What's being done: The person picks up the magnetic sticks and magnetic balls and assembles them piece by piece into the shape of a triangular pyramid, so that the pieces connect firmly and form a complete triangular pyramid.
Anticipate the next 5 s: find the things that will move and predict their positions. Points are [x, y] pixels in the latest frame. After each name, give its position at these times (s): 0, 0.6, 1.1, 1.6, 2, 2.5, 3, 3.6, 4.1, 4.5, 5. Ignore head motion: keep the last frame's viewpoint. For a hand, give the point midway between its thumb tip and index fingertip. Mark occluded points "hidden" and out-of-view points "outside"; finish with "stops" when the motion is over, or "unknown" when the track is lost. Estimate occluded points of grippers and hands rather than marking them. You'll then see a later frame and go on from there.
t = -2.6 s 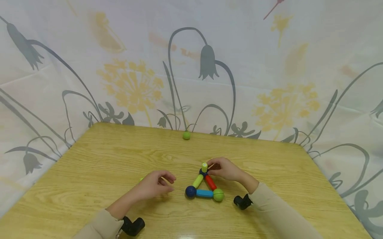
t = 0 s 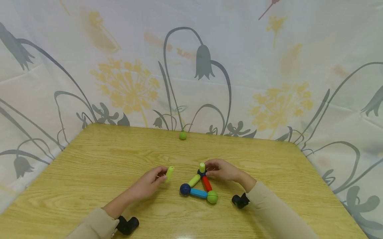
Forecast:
yellow-green magnetic stick: [169, 174] [187, 178] [202, 185] [210, 192] stops
blue magnetic stick: [143, 188] [143, 188] [143, 188] [143, 188] [143, 188] [143, 188] [143, 188] [144, 189] [156, 185] [175, 182] [190, 187]
triangle base of magnetic sticks and balls: [200, 187] [200, 187] [206, 187] [207, 183] [206, 185] [201, 187] [201, 187] [201, 187] [201, 187] [201, 187] [198, 190]
left hand: [172, 172] [190, 177] [204, 185] [212, 192] [205, 191] [177, 185] [156, 183] [151, 188] [162, 185] [180, 182] [193, 188]

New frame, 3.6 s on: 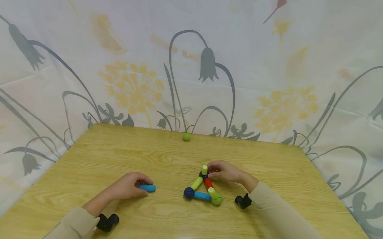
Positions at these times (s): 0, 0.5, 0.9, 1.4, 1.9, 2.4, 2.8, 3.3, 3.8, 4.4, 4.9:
blue magnetic stick: [147, 189] [160, 185] [179, 182] [193, 188] [194, 190] [194, 189] [194, 188] [193, 188] [194, 187] stops
green magnetic ball: [186, 137] [186, 137] [186, 137] [186, 137] [186, 137] [186, 137] [186, 137] [191, 141] [202, 158] [199, 168] [202, 175]
left hand: [154, 188] [165, 185] [183, 183] [196, 189] [195, 193] [194, 194] [193, 195] [193, 194] [195, 193] stops
right hand: [207, 172] [207, 173] [206, 173] [203, 174] [204, 167] [199, 150] [193, 141] [192, 140] [202, 157] [200, 169] [202, 176]

